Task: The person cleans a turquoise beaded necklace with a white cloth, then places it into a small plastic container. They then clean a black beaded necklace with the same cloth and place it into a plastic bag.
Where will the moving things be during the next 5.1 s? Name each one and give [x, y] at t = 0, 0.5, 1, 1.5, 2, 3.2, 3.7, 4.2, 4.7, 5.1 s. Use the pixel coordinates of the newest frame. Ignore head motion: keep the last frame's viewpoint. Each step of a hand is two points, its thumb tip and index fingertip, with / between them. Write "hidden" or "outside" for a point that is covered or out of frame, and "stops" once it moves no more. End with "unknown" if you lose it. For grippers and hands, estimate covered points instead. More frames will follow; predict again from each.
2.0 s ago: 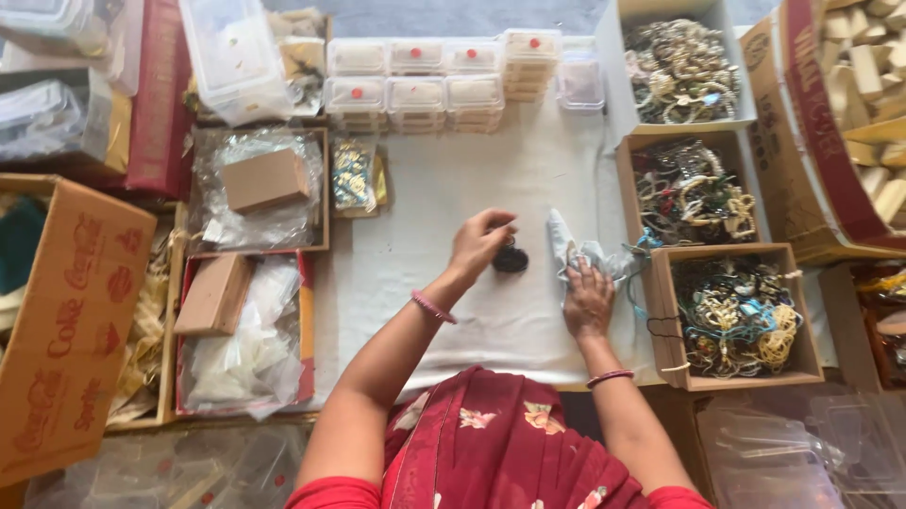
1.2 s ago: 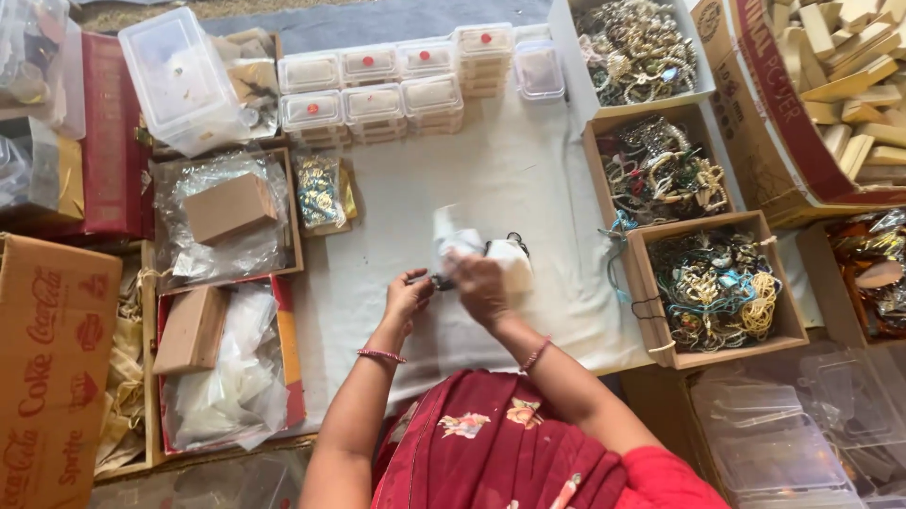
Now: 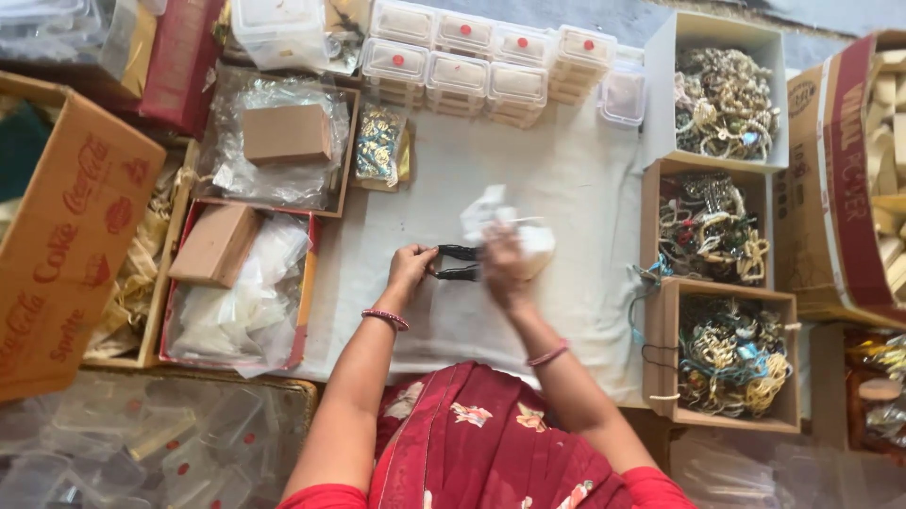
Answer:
black beaded necklace: [459, 263] [483, 263] [480, 263] [468, 263] [495, 268] [507, 267] [491, 270] [467, 270] [536, 265] [498, 265]
white cloth: [507, 230] [546, 224] [532, 233] [513, 238] hidden [570, 254] [532, 240] [508, 244] [480, 250] [542, 227]
left hand: [436, 248]/[434, 258] [436, 246]/[436, 254] [434, 246]/[434, 256] [429, 247]/[431, 255] [496, 247]/[496, 245] [466, 270]/[462, 268] [465, 269]/[462, 269] [454, 254]/[454, 271] stops
right hand: [485, 247]/[484, 232] [547, 249]/[540, 234] [533, 264]/[524, 246] [519, 272]/[505, 252] [492, 266]/[498, 247] [552, 256]/[549, 240] [515, 270]/[521, 238] [477, 284]/[484, 246] [475, 276]/[466, 264] [554, 252]/[549, 229]

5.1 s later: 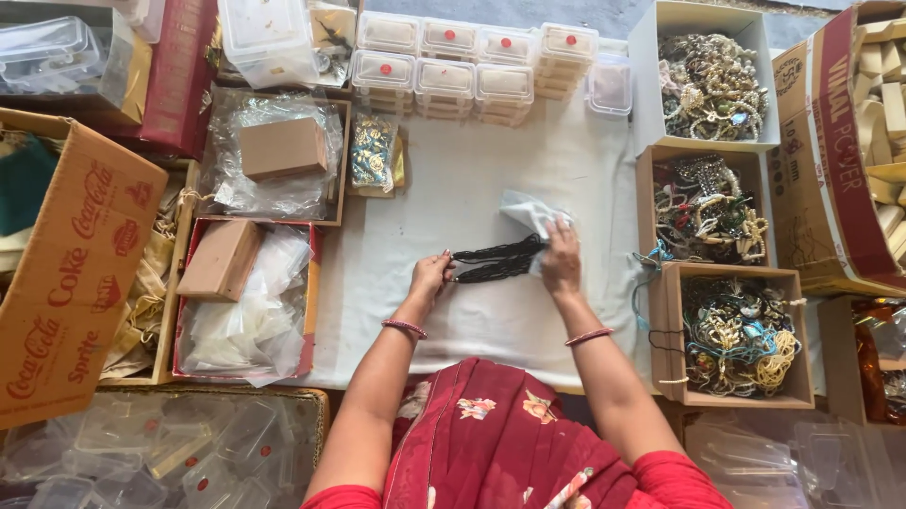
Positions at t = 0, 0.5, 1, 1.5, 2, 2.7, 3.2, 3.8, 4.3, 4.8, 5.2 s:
black beaded necklace: [497, 260] [480, 263] [479, 262] [532, 253] [530, 253] [526, 251] [506, 256] [490, 265] [494, 267] [482, 246] [501, 261]
white cloth: [537, 218] [535, 248] [501, 229] [484, 247] [484, 227] [470, 245] [592, 243] stops
left hand: [448, 251]/[452, 266] [445, 248]/[447, 264] [457, 255]/[456, 266] [442, 252]/[448, 255] [447, 250]/[449, 254] [432, 256]/[439, 258] [483, 236]/[485, 250] [485, 238]/[488, 215] [487, 263]/[481, 258] [478, 239]/[484, 226] [495, 274]/[491, 267]
right hand: [551, 243]/[544, 219] [557, 274]/[543, 258] [514, 264]/[502, 239] [488, 288]/[467, 271] [478, 262]/[470, 238] [484, 284]/[468, 261] [525, 256]/[538, 220] [488, 266]/[496, 255] [500, 265]/[497, 252] [486, 277]/[481, 272] [509, 262]/[504, 250]

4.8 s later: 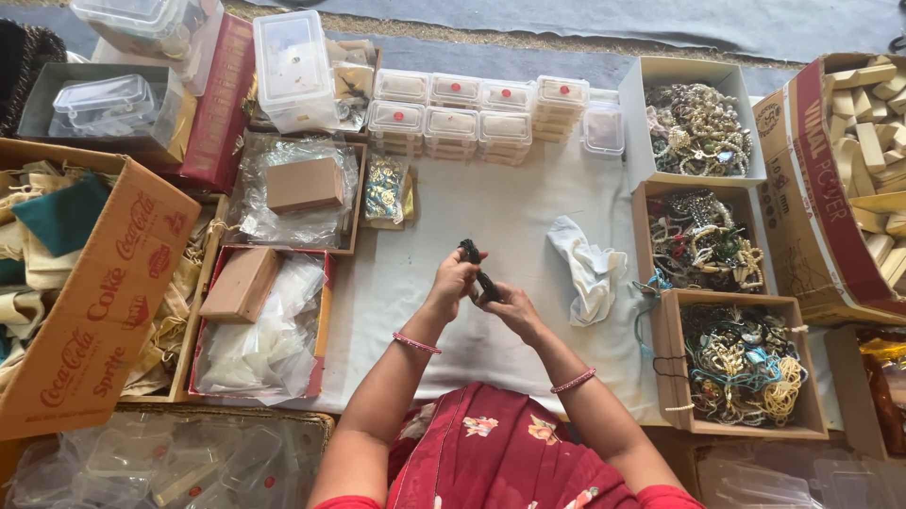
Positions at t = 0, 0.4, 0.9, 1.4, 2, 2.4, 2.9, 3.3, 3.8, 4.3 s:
black beaded necklace: [478, 273] [497, 286] [484, 293] [483, 288] [468, 291] [463, 293] [466, 316] [469, 308] [475, 311] [497, 310]
left hand: [474, 266]/[480, 254] [491, 299]/[488, 293] [479, 280]/[480, 287] [481, 289]/[475, 285] [461, 272]/[469, 278] [467, 288]/[454, 287] [473, 307]/[472, 311] [481, 303]/[471, 301] [479, 313]/[473, 298] [276, 298]/[250, 291]
right hand: [483, 303]/[479, 298] [504, 288]/[500, 276] [499, 282]/[494, 273] [491, 289]/[494, 280] [484, 291]/[488, 287] [463, 318]/[461, 309] [469, 323]/[468, 292] [481, 305]/[470, 290] [484, 289]/[461, 286] [507, 285]/[486, 293]

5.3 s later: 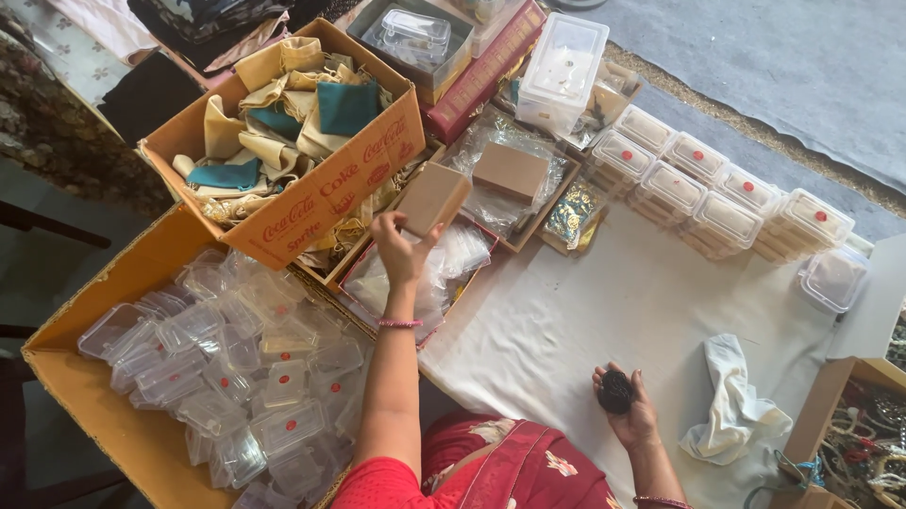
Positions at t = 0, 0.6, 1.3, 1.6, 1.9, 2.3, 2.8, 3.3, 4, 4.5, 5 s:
black beaded necklace: [614, 390] [617, 388] [607, 370] [610, 376] stops
thick brown block: [432, 201] [448, 185] [448, 185] [448, 185] [448, 185] [448, 185] [448, 185] [448, 185] [448, 185] [448, 185] [431, 182]
bunch of whitish plastic bags: [442, 266] [435, 267] [415, 260] [415, 261] [412, 254] [430, 233] [442, 234] [409, 246] [451, 234] [461, 250] [461, 250]
left hand: [438, 223]/[404, 217] [442, 281]/[415, 242] [383, 247]/[371, 229] [372, 253]/[363, 229] [407, 247]/[379, 215] [416, 234]/[413, 223] [427, 244]/[419, 224] [392, 222]/[388, 209] [450, 255]/[435, 229] [427, 223]/[419, 200] [424, 221]/[405, 195]
right hand: [641, 370]/[611, 363] [647, 370]/[619, 363] [605, 357]/[615, 346] [612, 364]/[617, 353] [614, 368]/[615, 354] stops

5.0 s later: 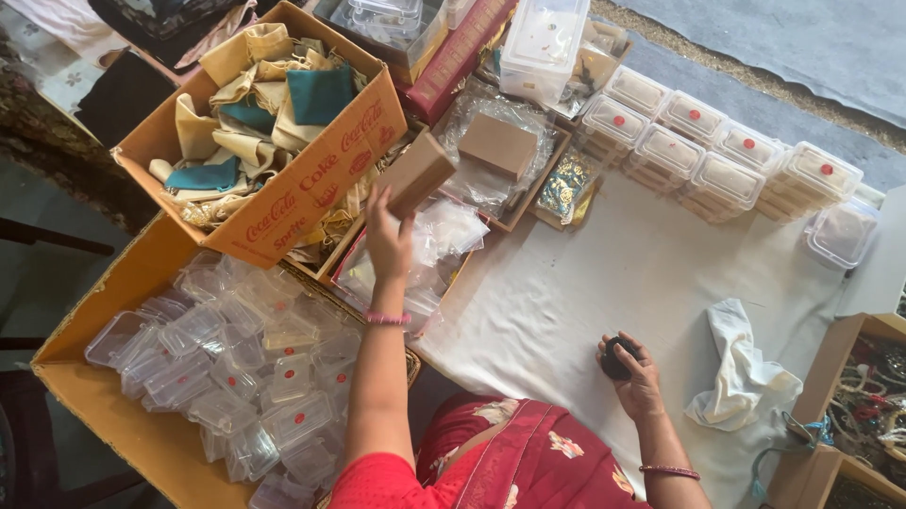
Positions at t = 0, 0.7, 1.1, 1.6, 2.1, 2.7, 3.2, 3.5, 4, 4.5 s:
black beaded necklace: [617, 358] [619, 361] [618, 364] [615, 364] [629, 358] [632, 358] [595, 366] stops
thick brown block: [415, 173] [372, 253] [386, 238] stops
wide brown block: [497, 146] [497, 146] [497, 146] [497, 146] [497, 146] [497, 146] [497, 146] [497, 146] [491, 126] [496, 126]
small clear plastic bag: hidden hidden hidden hidden [588, 293] [569, 325] [565, 349] stops
bunch of clear plastic bags: hidden hidden hidden [478, 191] [598, 282] [597, 289] [516, 200] [473, 175] [460, 171] [458, 176]
left hand: [414, 212]/[392, 187] [423, 201]/[423, 188] [490, 207]/[486, 181] [486, 166]/[482, 169] [574, 250]/[594, 251] [576, 303]/[584, 300] [509, 199]/[509, 169] [466, 165]/[470, 163] [517, 186]/[504, 161] [492, 162]/[500, 134]
right hand: [619, 349]/[621, 333] [621, 351]/[623, 335] [622, 355]/[622, 338] [620, 354]/[619, 338] [635, 350]/[635, 334] [630, 346]/[639, 336] [587, 356]/[589, 340] [591, 354]/[593, 338] stops

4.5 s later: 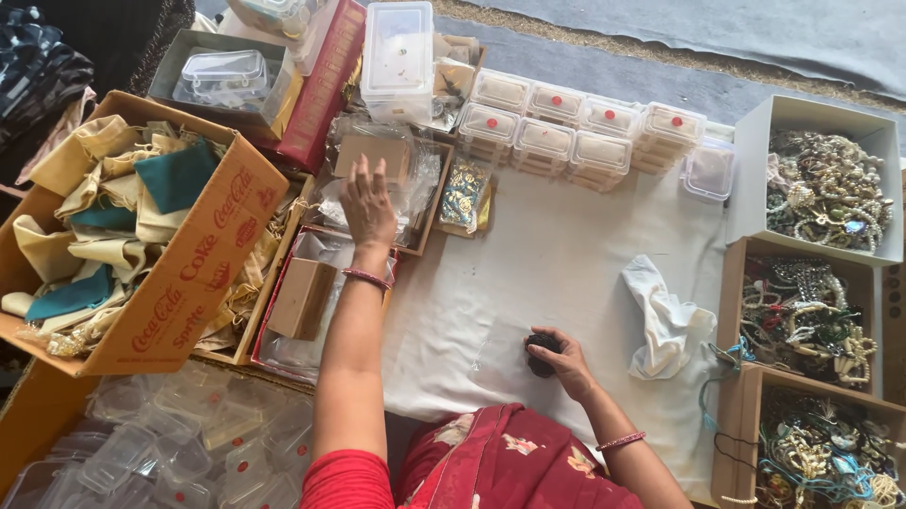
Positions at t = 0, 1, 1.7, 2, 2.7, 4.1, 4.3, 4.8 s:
black beaded necklace: [541, 355] [542, 358] [544, 353] [574, 350] [540, 367] [539, 354] [549, 348] [557, 333]
small clear plastic bag: [504, 355] [504, 355] [504, 355] [501, 331] [498, 323] [527, 302] [518, 301] [520, 298]
left hand: [379, 193]/[377, 164] [420, 215]/[412, 191] [509, 337]/[492, 313] [500, 321]/[491, 313] [499, 293]/[494, 309] [541, 328]/[537, 311] [528, 320]/[524, 312] [536, 323]/[547, 310]
right hand: [533, 346]/[532, 329] [532, 348]/[531, 332] [537, 345]/[535, 328] [572, 338]/[575, 323] [536, 374]/[534, 329] [540, 337]/[531, 329] [552, 332]/[545, 326] [571, 314]/[555, 311]

